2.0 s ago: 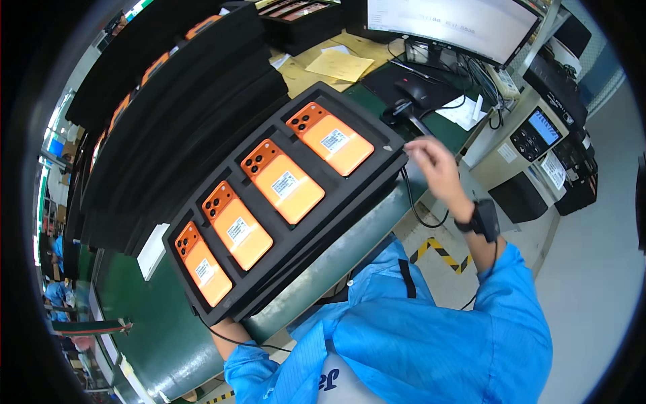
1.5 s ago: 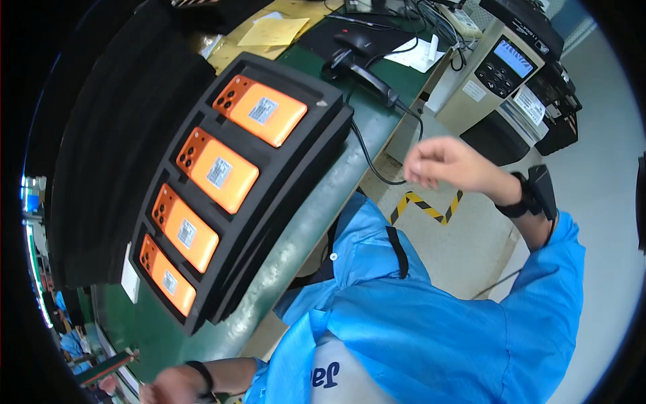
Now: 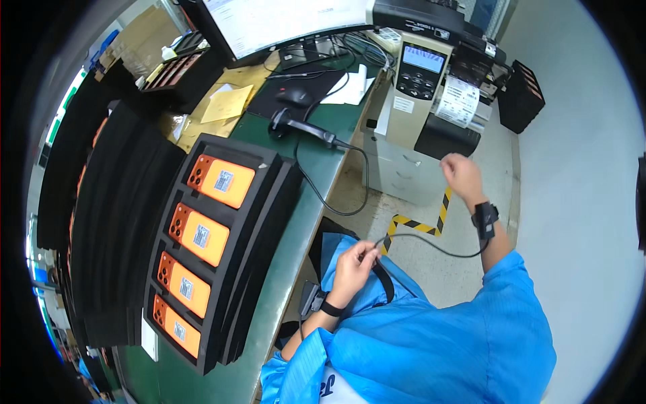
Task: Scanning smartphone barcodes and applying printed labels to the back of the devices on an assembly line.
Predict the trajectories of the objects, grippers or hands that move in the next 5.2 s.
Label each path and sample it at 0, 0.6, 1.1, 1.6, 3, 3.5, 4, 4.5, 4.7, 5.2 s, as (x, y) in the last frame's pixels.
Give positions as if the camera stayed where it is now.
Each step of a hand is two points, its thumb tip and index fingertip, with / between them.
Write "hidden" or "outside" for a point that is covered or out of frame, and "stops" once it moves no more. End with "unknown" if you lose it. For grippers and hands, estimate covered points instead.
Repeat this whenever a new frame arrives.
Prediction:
white printed label strip: (459, 101) (459, 101) (454, 105) (454, 102) (450, 111) (449, 113) (448, 115) (446, 118) (447, 118) (307, 234)
left hand: (380, 254)/(379, 252) (350, 266)/(352, 260) (289, 268)/(290, 258) (301, 270)/(303, 255) (300, 270)/(304, 257) unknown
right hand: (445, 164)/(445, 162) (480, 115)/(475, 111) (472, 103)/(466, 103) (477, 104)/(471, 102) (473, 112)/(466, 109) (475, 112)/(468, 109) (469, 118)/(462, 118) (460, 125)/(453, 125) (460, 127)/(452, 128) (364, 226)/(365, 221)

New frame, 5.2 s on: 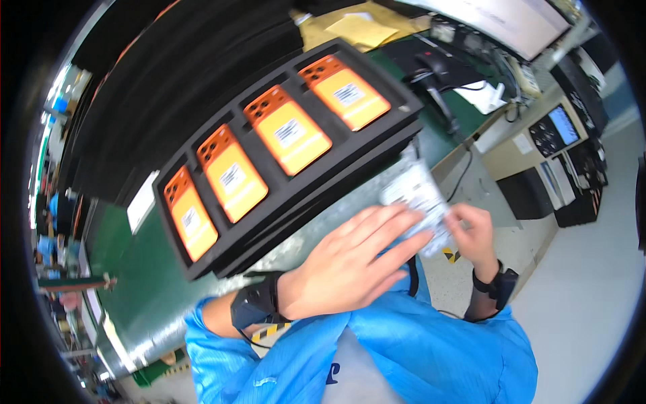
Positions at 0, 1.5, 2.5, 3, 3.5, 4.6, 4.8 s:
orange smartphone: (344, 92) (344, 92) (330, 80) (331, 77) (328, 64) (309, 83) (309, 83)
white printed label strip: (416, 200) (303, 132) (282, 148) (292, 142) (285, 134) (310, 134) (293, 141)
white barcode label: hidden (413, 103) (372, 63) (370, 64) (390, 64) (382, 92) (382, 92)
left hand: (395, 269)/(424, 239) (290, 100)/(289, 99) (378, 132)/(376, 114) (381, 127)/(380, 117) (380, 124)/(374, 114) (311, 113)/(303, 108) (294, 118)/(281, 114)
right hand: (445, 221)/(446, 217) (418, 62)/(415, 65) (395, 60)/(396, 42) (394, 61)/(398, 42) (404, 56)/(405, 39) (338, 92)/(328, 72) (302, 106)/(306, 96)

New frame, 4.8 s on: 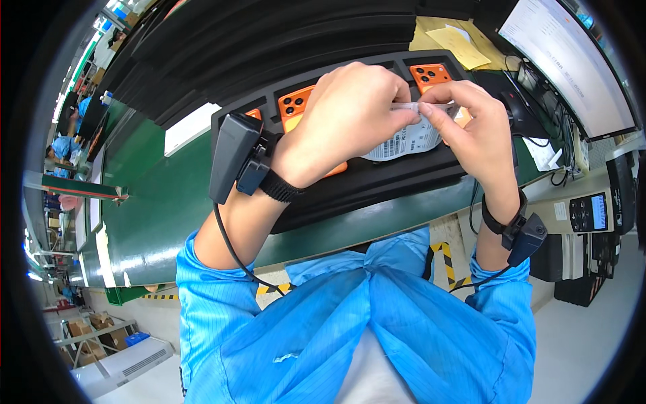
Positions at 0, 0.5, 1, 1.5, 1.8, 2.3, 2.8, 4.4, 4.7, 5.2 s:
orange smartphone: (376, 99) (376, 99) (376, 99) (375, 95) (388, 105) (378, 121) stops
orange smartphone: (253, 115) (253, 115) (253, 115) (253, 115) (253, 115) (253, 115) (253, 115) (253, 115) (239, 156) (215, 155)
white printed label strip: (402, 136) (390, 144) (376, 143) (381, 167) (375, 159) (336, 116) (315, 126) (273, 127) (278, 100) (254, 132)
white barcode label: hidden hidden (493, 112) (406, 85) (403, 86) (403, 86) (403, 86) (403, 86) hidden hidden
left hand: (410, 116)/(396, 105) (403, 102)/(396, 99) (406, 117)/(399, 115) (389, 147)/(384, 146) (385, 140)/(383, 138) (342, 107)/(334, 106) (331, 96)/(328, 96) (289, 101)/(291, 94) (282, 181)/(280, 161) (244, 177)/(236, 183)
right hand: (426, 110)/(430, 102) (417, 100)/(413, 98) (508, 91)/(503, 81) (418, 75)/(416, 55) (414, 54)/(423, 36) (381, 91)/(379, 63) (349, 87)/(350, 84) (313, 119)/(319, 116) (323, 79)/(320, 83) (278, 100)/(278, 97)

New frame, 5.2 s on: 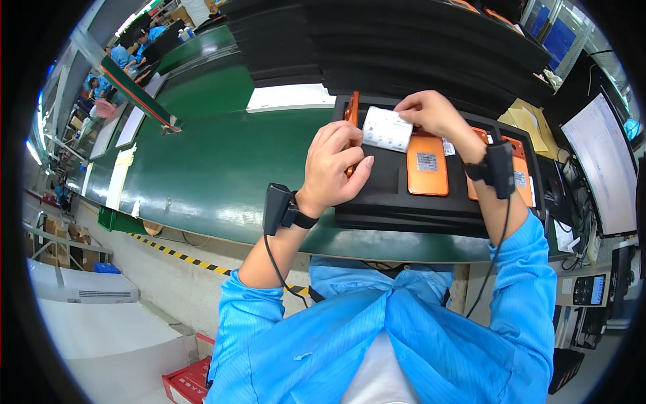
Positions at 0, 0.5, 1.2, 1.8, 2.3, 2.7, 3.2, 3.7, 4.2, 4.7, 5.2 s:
black foam tray: (452, 162) (452, 162) (462, 154) outside outside hidden hidden hidden hidden hidden hidden
orange smartphone: (519, 172) (519, 172) (553, 170) (525, 16) (515, 13) hidden hidden hidden hidden hidden hidden
orange smartphone: (478, 167) (478, 167) (494, 160) outside outside hidden hidden hidden hidden hidden hidden
orange smartphone: (427, 158) (427, 158) (436, 146) outside outside hidden hidden hidden hidden hidden hidden
orange smartphone: (352, 129) (369, 152) (356, 133) outside outside hidden hidden hidden hidden hidden hidden
white printed label strip: (388, 129) (393, 126) (394, 107) hidden hidden hidden hidden hidden hidden hidden hidden
white barcode label: (533, 190) (545, 189) (564, 187) hidden hidden hidden hidden hidden hidden hidden hidden
black handheld barcode scanner: (549, 208) (549, 208) (549, 208) (549, 208) (546, 207) (544, 205) (555, 225) (541, 217) (512, 205) (504, 211) (452, 196)
left hand: (367, 162)/(357, 164) (361, 179)/(372, 146) (313, 176)/(308, 121) outside outside (397, 103)/(399, 94) (436, 125)/(414, 116) (435, 125)/(417, 116) (437, 125)/(418, 115) (438, 124)/(420, 115) (410, 105)/(391, 108)
right hand: (401, 114)/(399, 111) (460, 113)/(461, 96) (569, 199)/(568, 190) (560, 36)/(557, 38) (542, 35)/(545, 30) (536, 212)/(548, 202) (561, 226)/(542, 218) (550, 212)/(535, 219) (529, 198)/(504, 207) (523, 204)/(498, 214) (474, 185)/(442, 197)

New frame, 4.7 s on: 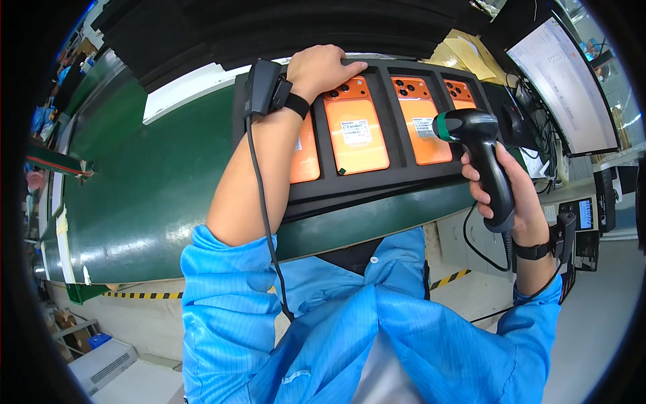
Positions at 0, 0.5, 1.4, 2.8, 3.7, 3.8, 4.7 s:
black handheld barcode scanner: (481, 157) (410, 153) (328, 155) (501, 150) stops
left hand: (363, 65)/(338, 61) (323, 52)/(301, 62) (296, 55)/(287, 59) (296, 54)/(288, 61) (312, 73)/(278, 71) (309, 73)/(277, 70) (479, 142)/(482, 129)
right hand: (499, 141)/(469, 159) (434, 130)/(393, 155) (345, 126)/(309, 160) (511, 156)/(504, 151) (509, 158)/(503, 155) stops

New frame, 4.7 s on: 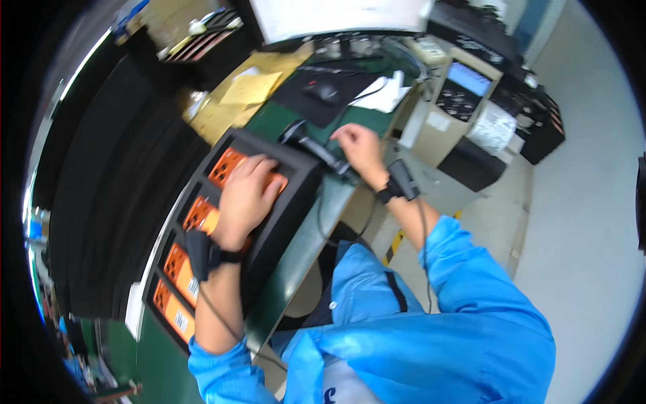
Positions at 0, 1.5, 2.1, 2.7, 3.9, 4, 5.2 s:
white printed label strip: (493, 127) (493, 127) (493, 127) (493, 127) (486, 141) (485, 141) (438, 156)
left hand: (277, 181)/(271, 165) (288, 182)/(289, 173) (283, 182)/(286, 173) (280, 181)/(282, 174) unknown
right hand: (341, 133)/(335, 137) (346, 132)/(341, 138) (342, 133)/(338, 137) (472, 166)/(463, 167) (508, 143)/(501, 140) (507, 143)/(501, 141) (440, 168)/(433, 174)

